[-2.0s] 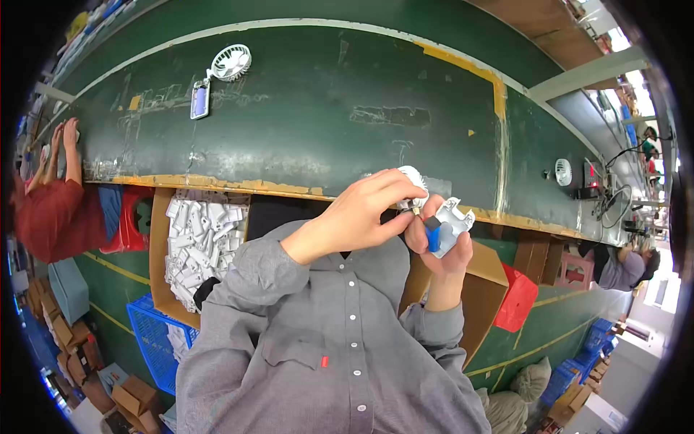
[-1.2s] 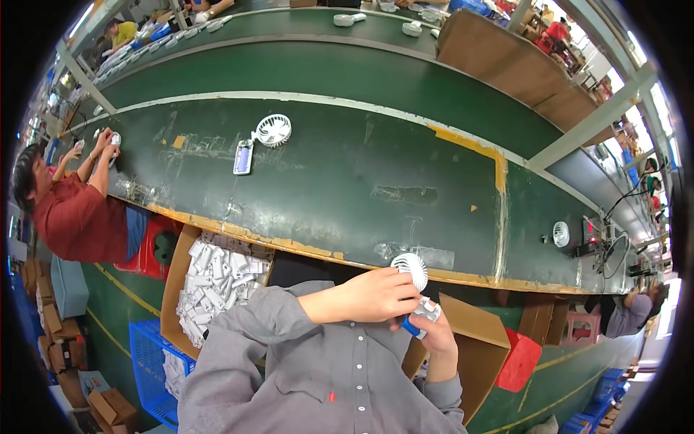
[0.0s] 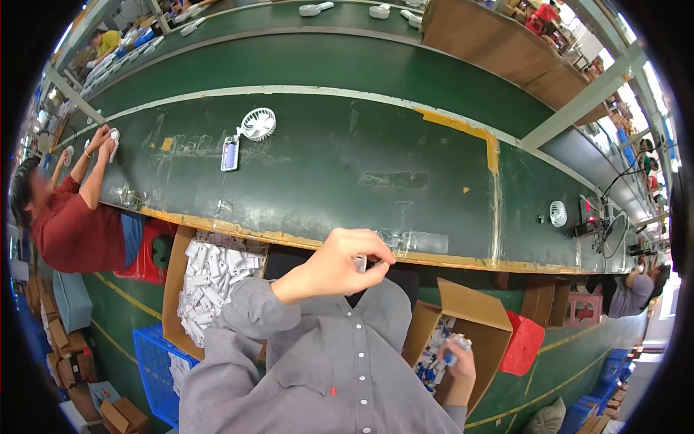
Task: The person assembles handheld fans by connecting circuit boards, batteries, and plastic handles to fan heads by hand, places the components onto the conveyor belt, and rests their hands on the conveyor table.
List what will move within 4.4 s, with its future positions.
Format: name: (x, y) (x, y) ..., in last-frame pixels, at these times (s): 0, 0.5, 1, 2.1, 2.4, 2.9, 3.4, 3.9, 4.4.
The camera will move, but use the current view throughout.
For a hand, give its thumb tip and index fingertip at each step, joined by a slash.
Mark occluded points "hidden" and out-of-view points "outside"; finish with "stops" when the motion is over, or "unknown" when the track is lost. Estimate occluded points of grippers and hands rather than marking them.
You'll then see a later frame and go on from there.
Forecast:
white fan head with circuit board: (363, 263) (372, 258) (378, 254) (391, 251) (435, 238) (483, 239) (501, 235) (545, 215) (545, 215)
white fan head with circuit board: (258, 124) (258, 124) (258, 124) (258, 124) (258, 124) (258, 124) (275, 145) (292, 157) (344, 182)
white handle shell with purple battery: (230, 153) (230, 153) (230, 153) (230, 153) (230, 153) (261, 158) (324, 168) (331, 185) (370, 225)
left hand: (384, 265)/(389, 261) (410, 305)/(415, 301) (395, 292)/(401, 282) (387, 283)/(402, 276) (340, 206)/(344, 183) (265, 175)/(256, 156) (300, 173)/(305, 146) (312, 187)/(314, 178) (362, 214)/(363, 203)
right hand: (451, 342)/(447, 342) (400, 310)/(407, 295) (369, 292)/(383, 259) (397, 274)/(403, 248) (443, 248)/(449, 237) (503, 250)/(500, 237) (509, 245)/(514, 239) (480, 207)/(486, 190) (365, 219)/(370, 211)

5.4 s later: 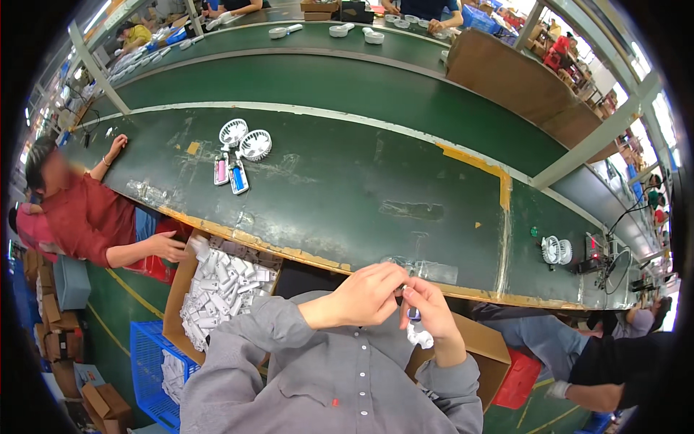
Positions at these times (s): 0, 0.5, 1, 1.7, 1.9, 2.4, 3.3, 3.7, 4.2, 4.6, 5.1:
white fan head with circuit board: hidden hidden hidden hidden (370, 285) (373, 308) (379, 354) (409, 312) (386, 345) (370, 336) (386, 339)
white handle shell with purple battery: (418, 329) (410, 340) (401, 349) (407, 351) (403, 355) (413, 356) (415, 378) (412, 368) (414, 375) (415, 400) (415, 394)
left hand: (391, 295)/(404, 282) (395, 312)/(406, 302) (394, 315)/(404, 306) (400, 316)/(402, 309) (402, 316)/(402, 309) (396, 327)/(403, 318) (394, 346)/(398, 338) (392, 340)/(399, 331) (393, 349)/(398, 344) (390, 376)/(396, 368) (387, 368)/(392, 362)
right hand: (406, 290)/(395, 297) (407, 308)/(401, 315) (404, 308)/(400, 315) (416, 304)/(414, 317) (411, 306)/(405, 314) (407, 323)/(401, 334) (405, 345)/(403, 357) (401, 337)/(396, 348) (406, 346)/(403, 358) (402, 373)/(403, 384) (398, 369)/(399, 382)

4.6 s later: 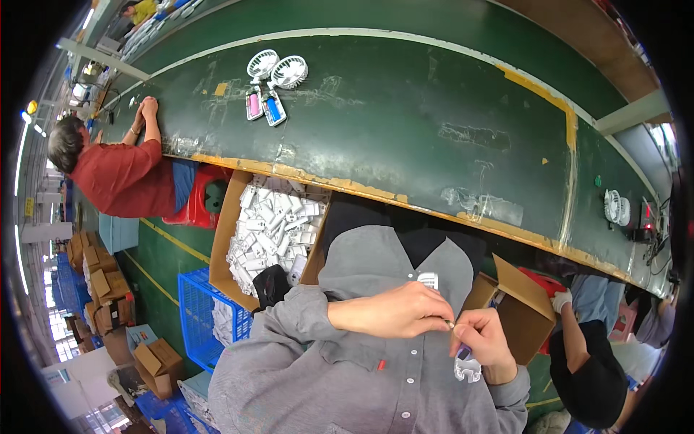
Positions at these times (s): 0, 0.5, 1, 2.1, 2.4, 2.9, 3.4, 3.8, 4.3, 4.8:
white fan head with circuit board: (428, 285) (433, 293) (446, 303) (444, 307) (423, 323) (436, 331) (436, 333) (429, 313) (423, 300) (441, 297)
white handle shell with purple battery: (467, 365) (463, 363) (462, 365) (443, 364) (445, 371) (456, 379) (447, 385) (436, 370) (427, 358) (429, 350)
left hand: (444, 329)/(452, 321) (442, 321)/(448, 314) (438, 320)/(442, 318) (428, 313)/(429, 312) (419, 324)/(419, 325) (427, 336)/(431, 341) (426, 342)/(428, 347) (422, 328)/(424, 328) (412, 320)/(420, 310) (425, 309)/(432, 301)
right hand: (457, 326)/(456, 339) (454, 323)/(452, 338) (450, 326)/(451, 339) (439, 326)/(441, 333) (434, 335)/(437, 344) (438, 345)/(439, 353) (437, 351)/(440, 355) (429, 340)/(436, 341) (427, 320)/(428, 319) (431, 310)/(433, 323)

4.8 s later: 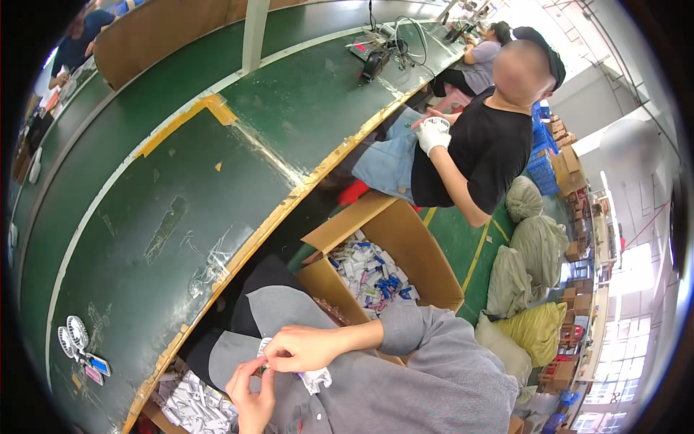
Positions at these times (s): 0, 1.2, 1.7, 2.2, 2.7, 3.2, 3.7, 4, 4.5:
white fan head with circuit board: (267, 349) (279, 368) (261, 374) (249, 351) (261, 294) (249, 291) (300, 218) (315, 208) (304, 137)
white handle shell with purple battery: (314, 378) (329, 392) (331, 379) (386, 298) hidden hidden hidden hidden hidden
white fan head with circuit board: (77, 332) (77, 332) (77, 332) (77, 332) (77, 332) (77, 332) (77, 332) (82, 295) (96, 252)
white handle shell with blue battery: (99, 365) (99, 365) (99, 365) (99, 365) (99, 365) (99, 365) (89, 366) (93, 331) (111, 313)
left hand: (271, 367)/(264, 360) (289, 391)/(285, 384) (258, 386)/(254, 382) (239, 359)/(236, 350) (264, 301)/(254, 271) (205, 290)/(182, 262) (86, 358)/(72, 363) (94, 328)/(81, 325) (100, 297)/(97, 303)
right hand: (272, 365)/(290, 364) (291, 388)/(308, 389) (293, 370)/(308, 374) (369, 284)/(372, 294) (301, 304)/(296, 254) (262, 293)/(246, 255) (335, 194)/(280, 188) (353, 186)/(299, 179) (302, 119)/(310, 132)

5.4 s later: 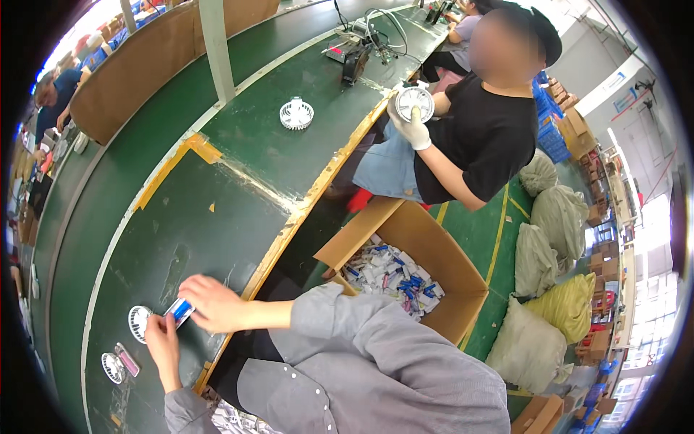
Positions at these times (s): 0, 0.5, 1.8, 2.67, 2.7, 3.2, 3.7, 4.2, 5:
white fan head with circuit board: (141, 323) (148, 332) (169, 364) hidden hidden hidden hidden (232, 374) (240, 345)
white handle shell with blue battery: (180, 310) (189, 335) (240, 361) (253, 369) (255, 369) (277, 365) (281, 355) (295, 358) hidden
left hand: (167, 315)/(164, 327) (180, 327)/(176, 329) (223, 357)/(221, 343) (254, 358)/(245, 351) (255, 359)/(246, 353) (261, 362)/(256, 355) (263, 360)/(259, 348) (243, 355)/(241, 347) (271, 328)/(270, 317)
right hand: (196, 313)/(185, 295) (194, 342)/(183, 325) (238, 343)/(232, 348) (256, 338)/(253, 352) (257, 339)/(254, 353) (266, 346)/(275, 360) (272, 338)/(283, 359) (293, 327)/(283, 341) (385, 298)/(395, 272)

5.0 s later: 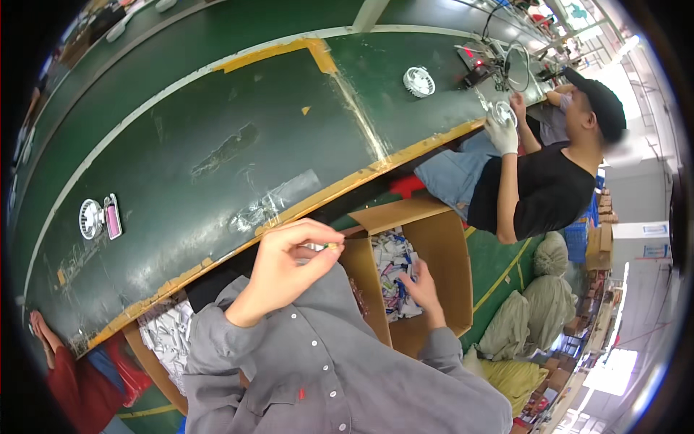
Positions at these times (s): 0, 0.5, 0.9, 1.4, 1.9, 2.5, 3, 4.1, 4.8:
white fan head with circuit board: (291, 255) (301, 240) (370, 127) (380, 86) (380, 86) hidden hidden hidden hidden
white fan head with circuit board: (91, 218) (91, 218) (91, 218) (150, 203) (172, 197) (193, 211) (239, 246) (238, 281) (216, 292)
white plastic handle shell: (113, 217) (113, 217) (113, 217) (176, 205) (193, 199) (194, 195) stops
pink cylindrical battery: (113, 219) (113, 219) (113, 219) (178, 207) (197, 202) (223, 221) hidden (278, 326) (252, 341)
left hand: (332, 252)/(338, 240) (268, 191)/(267, 167) (97, 226)/(93, 196) (155, 207)/(151, 195) (181, 188)/(174, 191) (216, 187)/(209, 185) (218, 224)/(214, 220) (259, 304)/(254, 297) (248, 308)/(239, 297)
right hand: (398, 280)/(417, 262) (300, 225)/(297, 212) (377, 123)/(382, 124) (330, 125)/(365, 102) (318, 128)/(340, 100) (240, 196)/(235, 195) (245, 262)/(241, 254) (265, 298)/(283, 305) (251, 302)/(267, 315)

